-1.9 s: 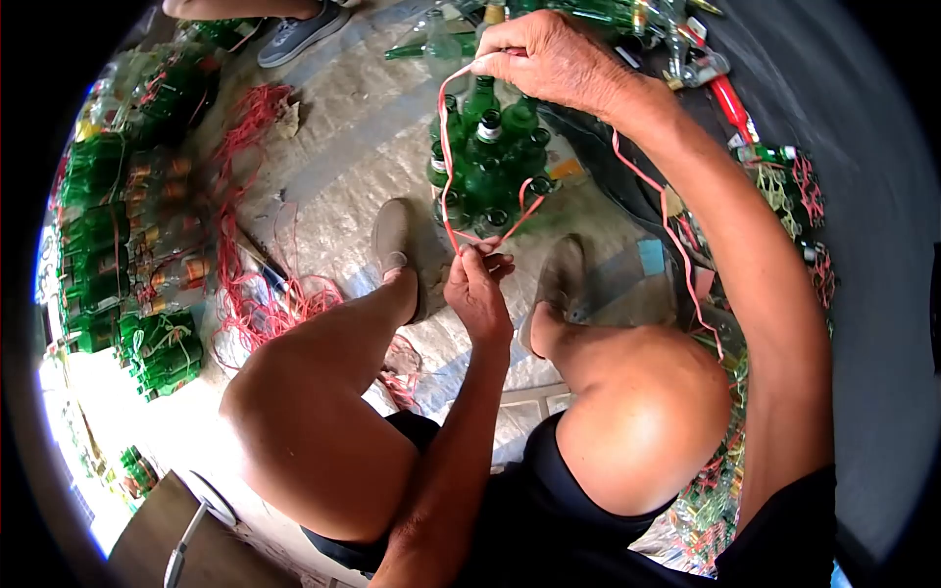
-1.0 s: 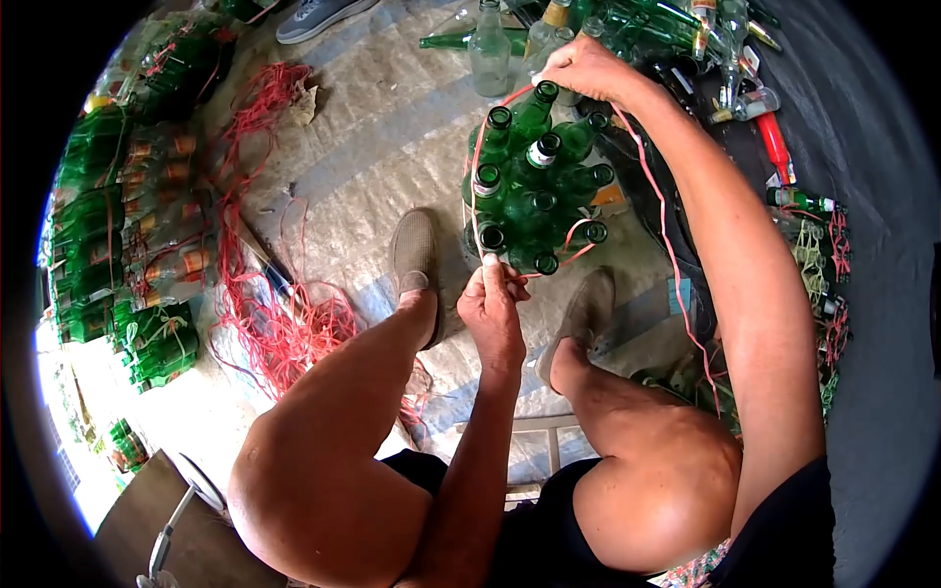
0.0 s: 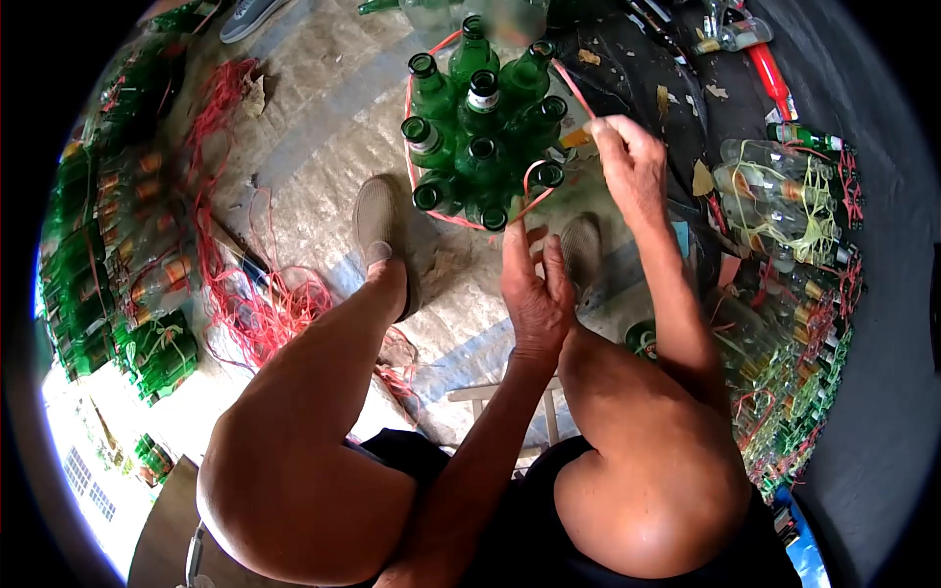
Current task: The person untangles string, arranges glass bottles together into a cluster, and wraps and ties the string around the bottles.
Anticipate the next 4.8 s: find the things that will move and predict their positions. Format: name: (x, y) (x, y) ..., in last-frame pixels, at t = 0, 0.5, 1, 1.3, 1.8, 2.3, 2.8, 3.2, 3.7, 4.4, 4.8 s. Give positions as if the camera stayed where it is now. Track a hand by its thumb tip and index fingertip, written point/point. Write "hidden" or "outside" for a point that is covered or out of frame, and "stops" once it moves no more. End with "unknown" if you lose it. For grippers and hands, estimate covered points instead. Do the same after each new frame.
pink plastic string: (575, 91) (566, 118) (573, 123) (580, 119) (566, 147) (560, 150) (558, 147) (554, 134) (524, 206) stops
left hand: (551, 236)/(518, 198) (546, 183)/(521, 153) (544, 183)/(522, 155) (545, 182)/(521, 155) (544, 181)/(521, 154) (543, 186)/(523, 158) (549, 198)/(537, 172) (560, 204)/(544, 191) (552, 194)/(534, 183) (546, 190)/(522, 162) (544, 191)/(524, 162)
right hand: (599, 123)/(598, 134) (581, 165)/(574, 155) (584, 170)/(582, 156) (599, 176)/(601, 162) (576, 197)/(571, 182) (563, 208)/(557, 194) (548, 226)/(542, 201) (527, 208)/(517, 194) (521, 169)/(523, 170) (527, 150)/(546, 149) (546, 148)/(556, 147)

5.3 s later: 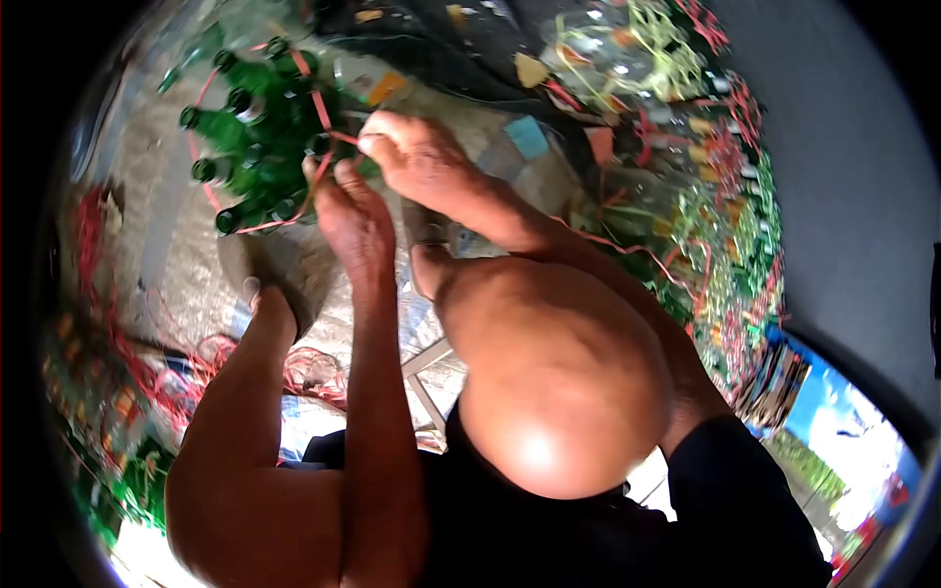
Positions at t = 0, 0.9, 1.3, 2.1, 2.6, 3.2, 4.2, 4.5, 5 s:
pink plastic string: (338, 137) (592, 253) (614, 300) (640, 301) (728, 238) (588, 105) (324, 170) (308, 186) (298, 211)
left hand: (346, 160)/(320, 151) (337, 136)/(357, 139) (322, 133)/(339, 135) (311, 153)/(322, 142) (316, 142)/(323, 137) (330, 171)/(332, 142) (336, 171)/(355, 175) (328, 185)/(346, 179) (309, 205)/(324, 212)
right hand: (366, 141)/(370, 142) (654, 291)/(667, 289) (677, 334)/(688, 315) (714, 327)/(711, 326) (867, 354)/(861, 349) unknown

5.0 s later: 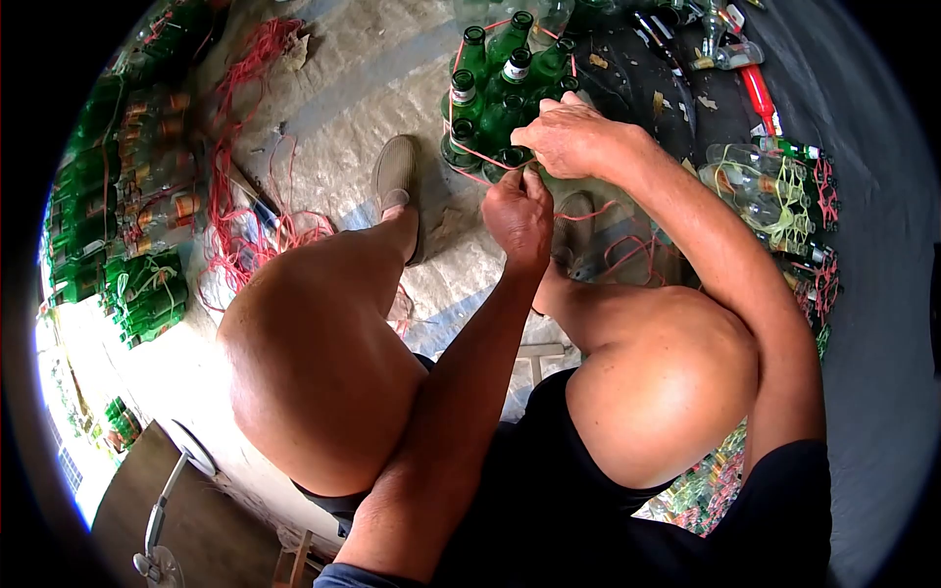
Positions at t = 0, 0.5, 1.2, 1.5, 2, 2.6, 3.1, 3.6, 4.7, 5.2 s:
pink plastic string: (515, 166) (515, 168) (529, 142) (534, 138) (532, 130) (530, 139) (529, 144) (529, 151) (525, 159) (522, 167)
left hand: (529, 168)/(530, 181) (525, 172)/(529, 184) (530, 160)/(553, 173) (535, 159)/(555, 171) (537, 161)/(557, 169) (539, 155)/(555, 164) (538, 154)/(555, 165) (537, 171)/(553, 178) (521, 184)/(528, 184) (513, 192)/(511, 200)
right hand: (545, 151)/(539, 154) (541, 140)/(527, 143) (535, 107)/(536, 100) (548, 99)/(546, 89) (549, 107)/(521, 80) (524, 112)/(492, 81) (514, 116)/(492, 90) (522, 113)/(494, 89) (549, 144)/(509, 96) (550, 154)/(517, 109)

